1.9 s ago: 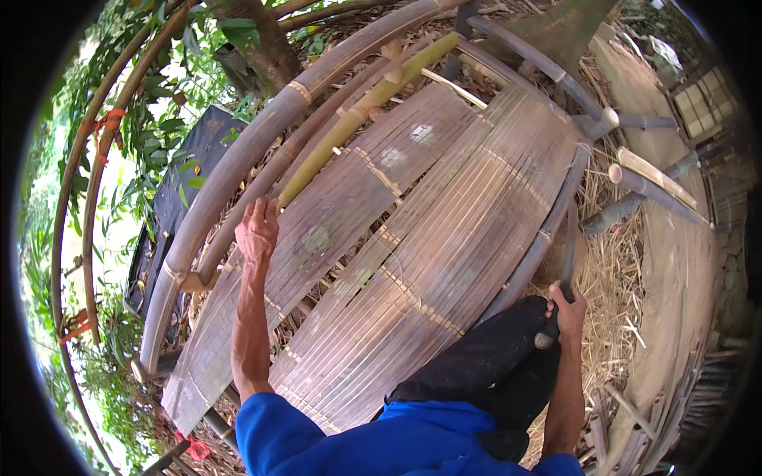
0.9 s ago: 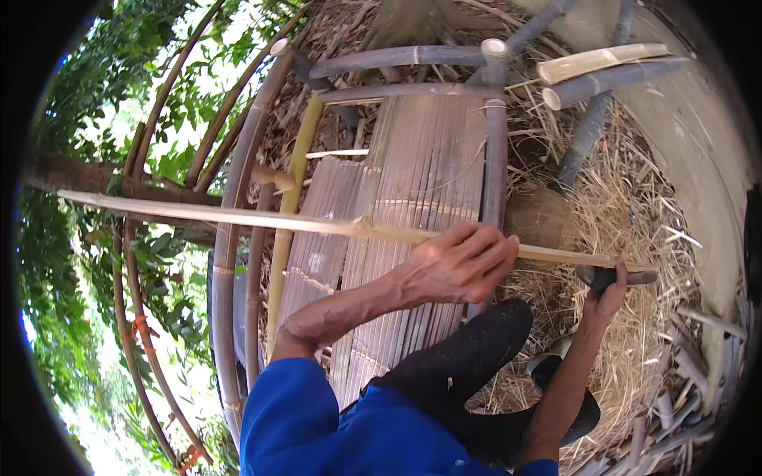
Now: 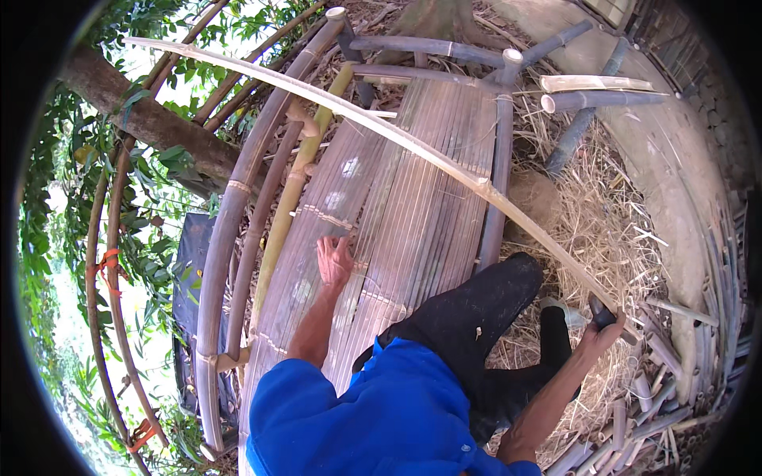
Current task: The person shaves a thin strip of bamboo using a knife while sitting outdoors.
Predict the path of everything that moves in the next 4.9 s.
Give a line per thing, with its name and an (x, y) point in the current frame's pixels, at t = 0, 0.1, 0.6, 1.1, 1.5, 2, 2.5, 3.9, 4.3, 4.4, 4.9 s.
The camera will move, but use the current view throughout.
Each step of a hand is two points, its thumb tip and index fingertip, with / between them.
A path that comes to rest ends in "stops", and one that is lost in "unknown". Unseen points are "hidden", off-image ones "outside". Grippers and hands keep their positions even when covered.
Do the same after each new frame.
long thin bamboo strip: (417, 148) (420, 146) (411, 187) (473, 145) (623, 249) (625, 263) (616, 323) hidden (580, 217) (612, 214) (534, 157)
machete knife with dark handle: (607, 320) (611, 320) (603, 320) (562, 315) (549, 332) (550, 327) (562, 303) (542, 203) (551, 252) (557, 239) (552, 194)
left hand: (347, 248)/(346, 241) (349, 249)/(350, 242) (361, 221)/(343, 195) (161, 53)/(238, 84) (652, 243)/(640, 257) unknown
right hand: (622, 309)/(618, 308) (625, 308)/(622, 305) (615, 305)/(614, 304) (552, 314)/(570, 305) (539, 333)/(561, 318) (545, 328)/(564, 313) (544, 333)/(565, 321) (546, 268)/(556, 273) (546, 273)/(558, 275) (550, 271)/(563, 273) (549, 253)/(564, 255)

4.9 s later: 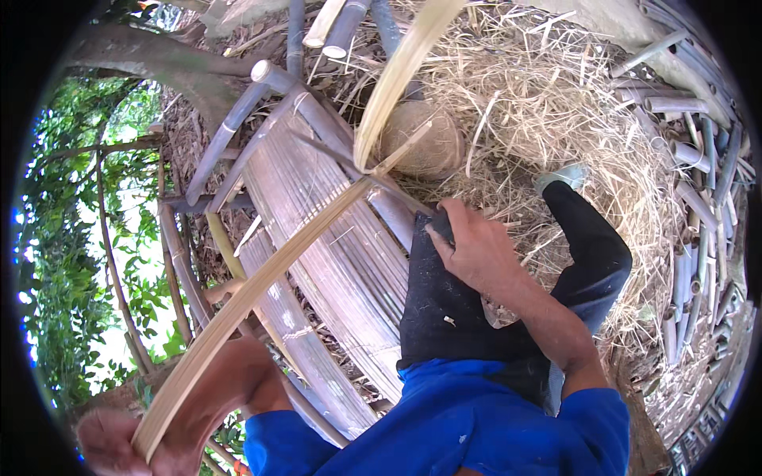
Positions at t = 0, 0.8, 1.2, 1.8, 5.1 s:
long thin bamboo strip: (260, 283) (341, 234) (335, 217) (363, 177) hidden
machete knife with dark handle: (375, 177) (397, 187) (409, 158) (444, 153) (444, 141)
right hand: (435, 228)/(452, 208) (429, 215)/(442, 198) (438, 188)/(449, 177) (455, 174)/(467, 165) (460, 168)/(470, 161)

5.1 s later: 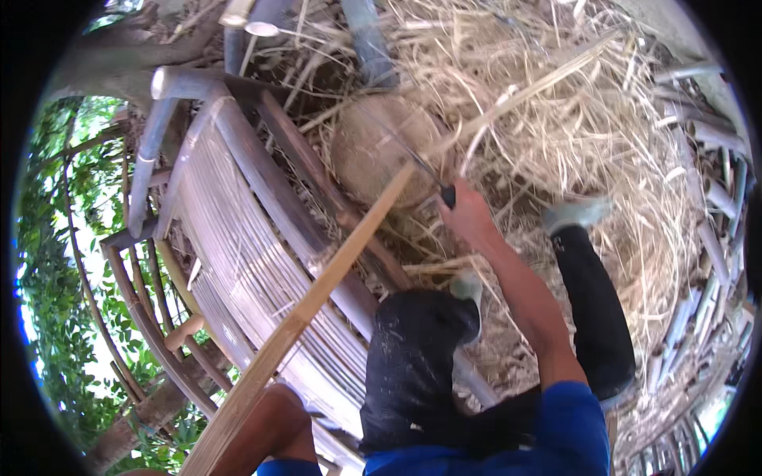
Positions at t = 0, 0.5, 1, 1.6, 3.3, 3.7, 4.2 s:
long thin bamboo strip: hidden (277, 336) outside outside outside outside outside
machete knife with dark handle: (417, 158) (425, 168) (383, 238) (214, 475) (287, 414) (238, 442) (262, 357)
right hand: (437, 200)/(452, 189) (446, 216)/(462, 207) (423, 318)/(436, 303) outside (347, 444)/(355, 440) (337, 471)/(336, 467) (377, 394)/(386, 391)

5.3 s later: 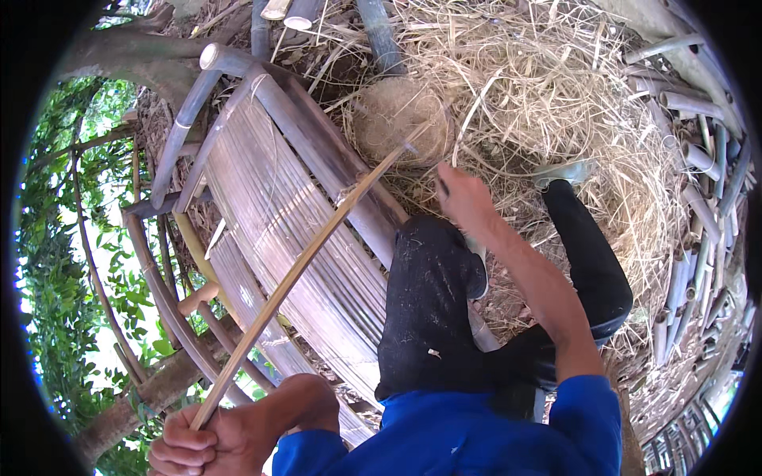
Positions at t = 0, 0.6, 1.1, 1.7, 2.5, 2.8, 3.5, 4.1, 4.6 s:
long thin bamboo strip: (292, 280) (267, 294) (269, 390) (288, 360) (296, 319) (299, 305) (256, 314) (283, 293) (258, 328)
machete knife with dark handle: (417, 152) (430, 142) (231, 307) (271, 293) (380, 187) (381, 164) (388, 195) (421, 147) (402, 168)
right hand: (436, 187)/(439, 178) (449, 179)/(457, 172) (397, 331)/(407, 326) (398, 308)/(401, 297) (411, 249)/(413, 236) (430, 204)/(431, 193) (425, 228)/(430, 216) (448, 183)/(450, 172) (436, 219)/(443, 207)

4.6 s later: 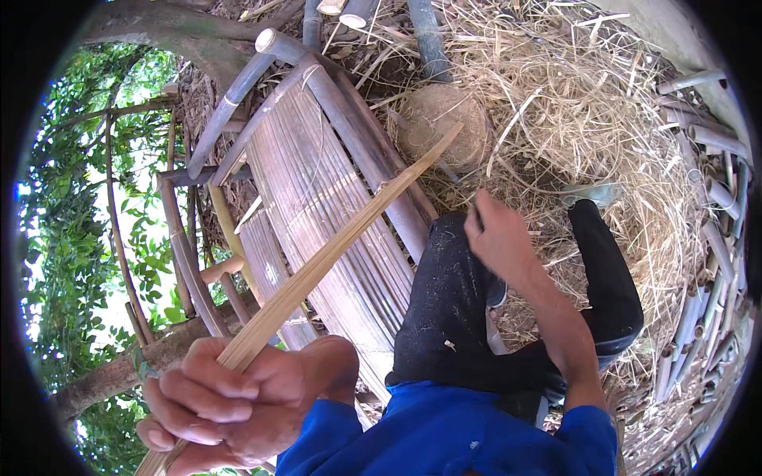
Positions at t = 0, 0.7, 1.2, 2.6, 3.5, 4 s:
long thin bamboo strip: (304, 281) (329, 284) (344, 247) (522, 274) (543, 289) (523, 304)
machete knife with dark handle: (443, 168) (357, 201) (481, 145) (487, 287) (707, 182) (562, 251)
left hand: outside/(176, 449) outside/(213, 452) (163, 464)/(183, 450) (481, 335)/(491, 318) (431, 379)/(445, 357) (442, 388)/(462, 354)
right hand: (468, 219)/(476, 209) (444, 232)/(452, 223) (499, 184)/(503, 174) (519, 344)/(568, 321) (693, 259)/(682, 241) (575, 310)/(603, 285)

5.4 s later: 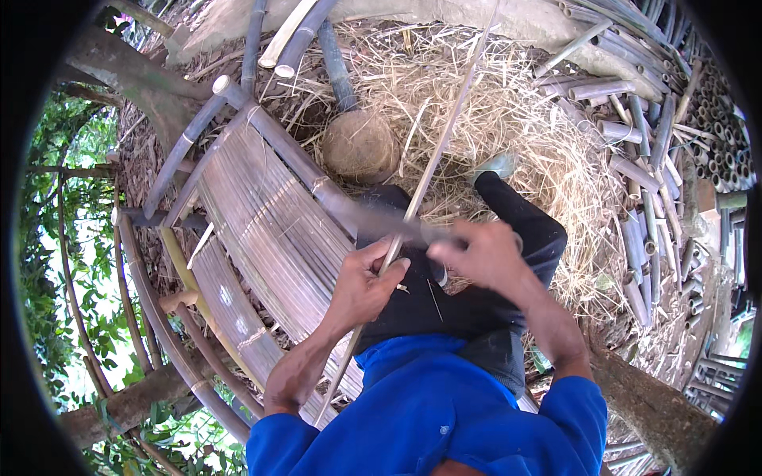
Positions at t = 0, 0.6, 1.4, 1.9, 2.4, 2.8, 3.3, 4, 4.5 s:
long thin bamboo strip: (414, 205) (419, 203) (328, 213) (296, 264) (296, 295) (333, 304) (349, 297) (342, 298) (334, 267)
machete knife with dark handle: (399, 228) (471, 139) (498, 134) (370, 217) (440, 238) (355, 264) (391, 249) (310, 278) (397, 194)
left hand: (404, 263)/(407, 239) (384, 303)/(389, 283) (284, 284)/(291, 237) (90, 429)/(116, 421) (161, 444)/(185, 400) outside/(234, 432) outside/(258, 450) outside/(253, 442) (179, 442)/(210, 415)
right hand: (432, 255)/(456, 243) (498, 168)/(509, 180) (464, 134)/(452, 159) (413, 257)/(413, 243) (452, 278)/(454, 242) (408, 306)/(417, 289) (422, 305)/(422, 292) (418, 299)/(422, 289) (433, 233)/(436, 223)

